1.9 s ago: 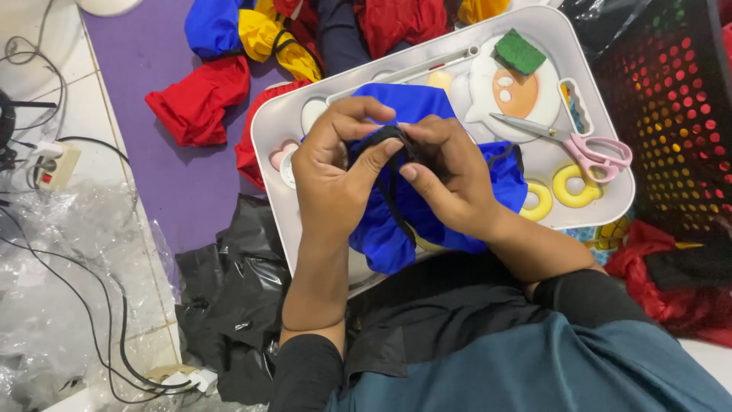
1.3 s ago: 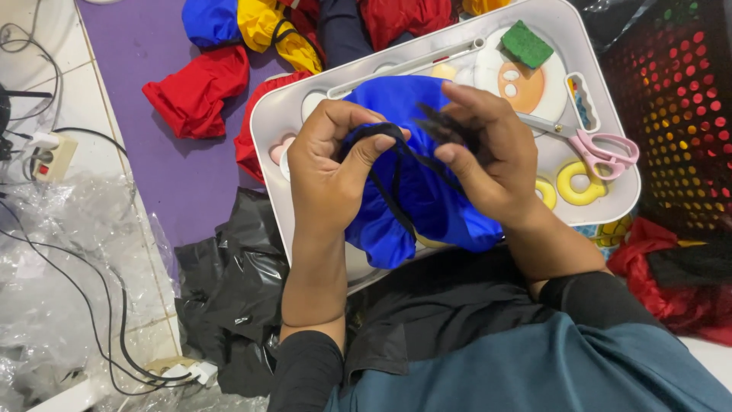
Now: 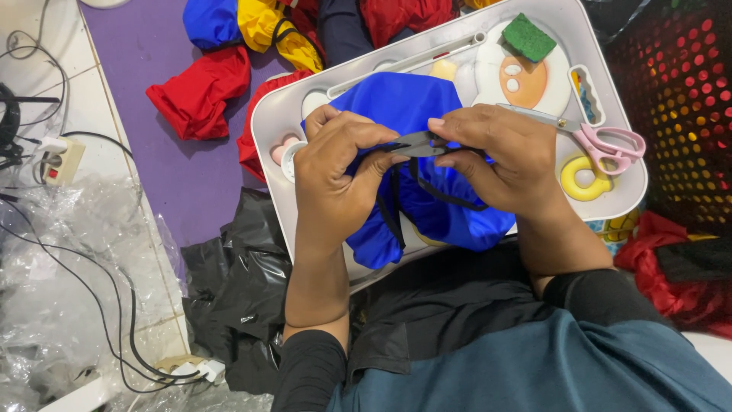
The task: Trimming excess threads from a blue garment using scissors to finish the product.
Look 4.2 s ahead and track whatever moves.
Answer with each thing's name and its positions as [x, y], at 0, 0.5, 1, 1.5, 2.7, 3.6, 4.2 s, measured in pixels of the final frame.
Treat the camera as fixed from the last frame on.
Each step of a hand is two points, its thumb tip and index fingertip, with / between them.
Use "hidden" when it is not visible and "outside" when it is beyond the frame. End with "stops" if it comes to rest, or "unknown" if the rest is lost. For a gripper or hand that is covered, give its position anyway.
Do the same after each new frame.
blue garment with black trim: [412, 177] [412, 177] [417, 179] [418, 171] [411, 158] [377, 187] [366, 197]
black thread snips: [423, 144] [419, 148] [428, 146] [450, 127] [524, 122] [475, 181] [475, 181]
pink-handled scissors: [583, 134] [583, 134] [583, 134] [583, 134] [583, 134] [577, 134] [569, 127]
left hand: [408, 147]/[397, 143] [403, 145]/[397, 142] [398, 146]/[391, 143] [383, 133]/[380, 130] [343, 125]/[321, 127] [347, 124]/[335, 108] [345, 123]/[335, 113]
right hand: [431, 155]/[431, 125] [431, 156]/[427, 126] [431, 156]/[431, 123] [449, 143]/[451, 109] [509, 131]/[516, 114] [609, 153]/[602, 133] [600, 159]/[592, 144]

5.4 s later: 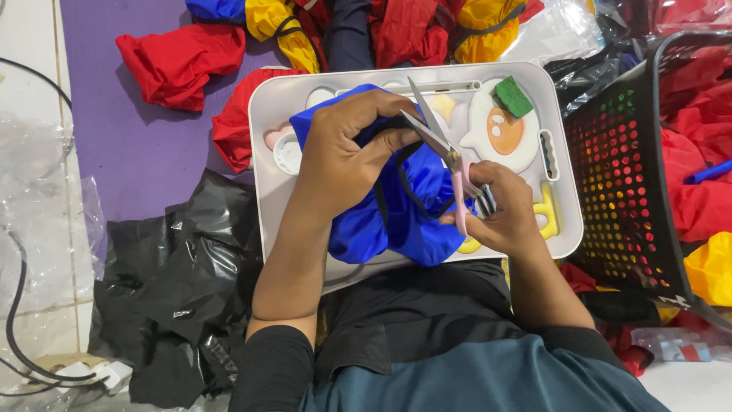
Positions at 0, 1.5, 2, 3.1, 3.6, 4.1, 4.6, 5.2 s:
blue garment with black trim: [398, 189] [404, 188] [404, 186] [425, 175] [437, 165] [435, 175] [427, 179] [417, 186]
black thread snips: [484, 200] [484, 200] [484, 200] [484, 200] [484, 200] [484, 200] [478, 175] [489, 174]
pink-handled scissors: [456, 164] [472, 166] [472, 166] [523, 145] [535, 170] [525, 176] [537, 191] [537, 191]
left hand: [418, 131]/[420, 114] [420, 137]/[420, 124] [420, 136]/[424, 126] [413, 130]/[419, 116] [409, 124]/[396, 111] [407, 126]/[408, 111] stops
right hand: [441, 223]/[468, 178] [455, 217]/[487, 183] [453, 211]/[487, 189] [513, 186]/[521, 174] [534, 196]/[548, 199] [528, 206]/[544, 192] [472, 189]/[476, 167] [482, 181]/[490, 156]

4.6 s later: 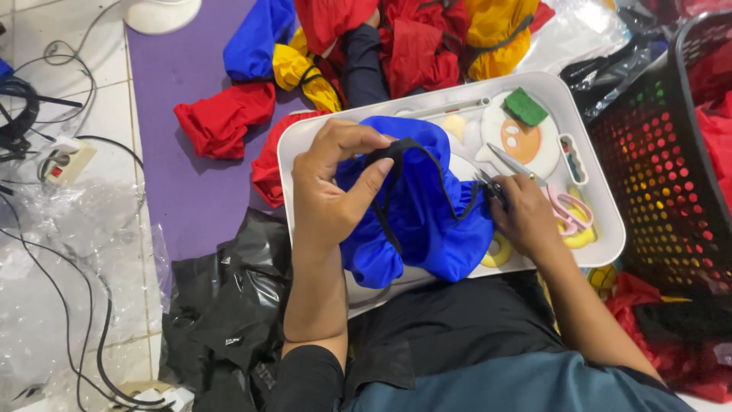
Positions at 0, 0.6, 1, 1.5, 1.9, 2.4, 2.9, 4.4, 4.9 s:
blue garment with black trim: [414, 200] [405, 208] [407, 205] [412, 206] [409, 208] [411, 216] [411, 209] [412, 202] [412, 201]
black thread snips: [492, 188] [500, 186] [506, 188] [509, 195] [519, 194] [461, 202] [473, 193] [468, 192] [461, 193]
left hand: [392, 160]/[386, 144] [390, 161]/[388, 146] [390, 164]/[390, 148] [392, 168]/[396, 145] [390, 169]/[396, 149] [386, 179]/[392, 159] [385, 172]/[391, 164] [386, 175]/[395, 168] [383, 173]/[393, 171]
right hand: [492, 202]/[493, 180] [499, 193]/[503, 168] [499, 188]/[511, 174] [498, 187]/[503, 183] [508, 180]/[509, 186] [397, 179]/[401, 162] [408, 172]/[412, 169] [419, 158]/[414, 173] [410, 163]/[412, 170]

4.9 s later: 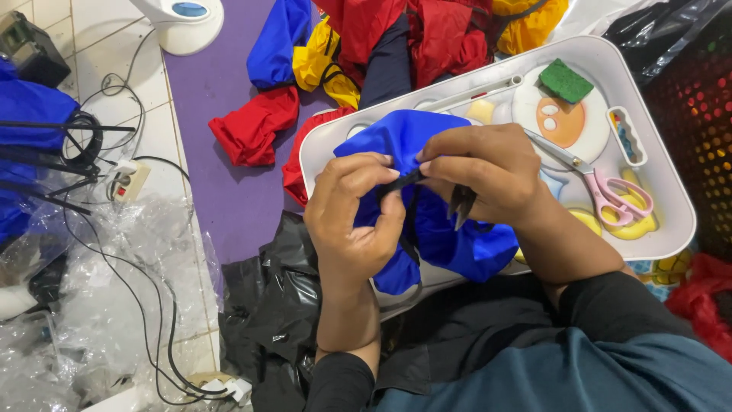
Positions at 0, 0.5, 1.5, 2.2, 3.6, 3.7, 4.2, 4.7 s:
blue garment with black trim: [423, 206] [433, 197] [443, 197] [440, 182] [438, 178] [440, 179] [444, 177] [434, 190]
black thread snips: [462, 204] [476, 190] [506, 122] [517, 153] [503, 189] [505, 190] [516, 197] [542, 123]
left hand: [391, 178]/[398, 177] [401, 167]/[400, 160] [418, 169]/[412, 161] [357, 164]/[360, 178] [364, 177]/[360, 195] [359, 175]/[359, 194] [353, 166]/[347, 170] [313, 191]/[319, 210]
right hand: [418, 166]/[421, 172] [423, 166]/[425, 161] [442, 143]/[437, 135] [453, 137]/[458, 138] [467, 146]/[485, 134] [466, 142]/[488, 133] [484, 131]/[476, 135] [489, 129]/[494, 140]

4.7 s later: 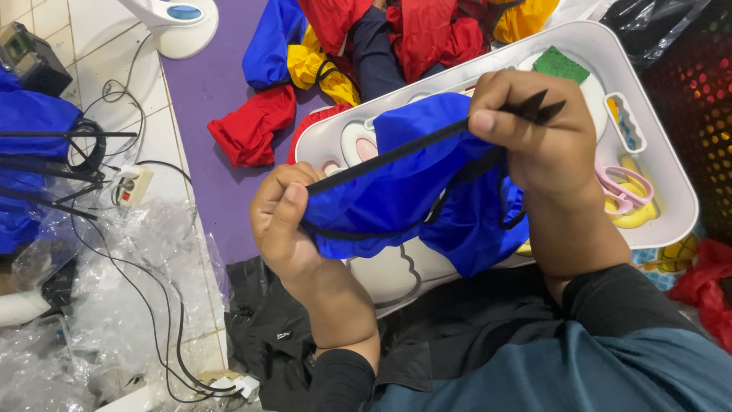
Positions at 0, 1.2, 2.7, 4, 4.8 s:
blue garment with black trim: [423, 183] [444, 160] [453, 163] [402, 160] [416, 168]
black thread snips: [531, 110] [485, 166] [520, 71] hidden [448, 178]
left hand: [300, 189]/[308, 208] [324, 161]/[335, 180] [340, 168]/[341, 193] [325, 175]/[310, 174] [333, 166]/[345, 178]
right hand: [477, 119]/[483, 130] [478, 98]/[484, 111] [477, 76]/[476, 75] [401, 163]/[415, 167] [425, 140]/[436, 132]

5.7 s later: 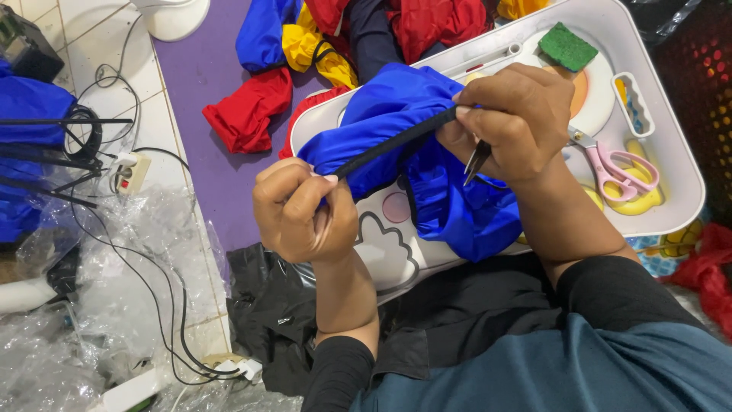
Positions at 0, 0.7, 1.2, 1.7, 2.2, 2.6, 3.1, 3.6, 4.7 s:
black thread snips: [477, 160] [469, 156] [472, 152] [463, 147] [475, 131] [492, 91] [482, 90] [464, 157] [474, 171]
left hand: [317, 171]/[328, 184] [313, 176]/[325, 188] [313, 168]/[322, 188] [319, 169]/[332, 173] [342, 153]/[315, 167] [317, 149]/[332, 156] [316, 150]/[324, 167] [344, 141]/[348, 142] [333, 165]/[337, 187]
right hand: [445, 111]/[470, 115] [445, 107]/[448, 97] [445, 111]/[455, 99] [451, 100]/[441, 88] [446, 86]/[433, 81] [444, 76]/[447, 93] [438, 72]/[440, 84] [402, 146]/[410, 102] [443, 103]/[457, 118]

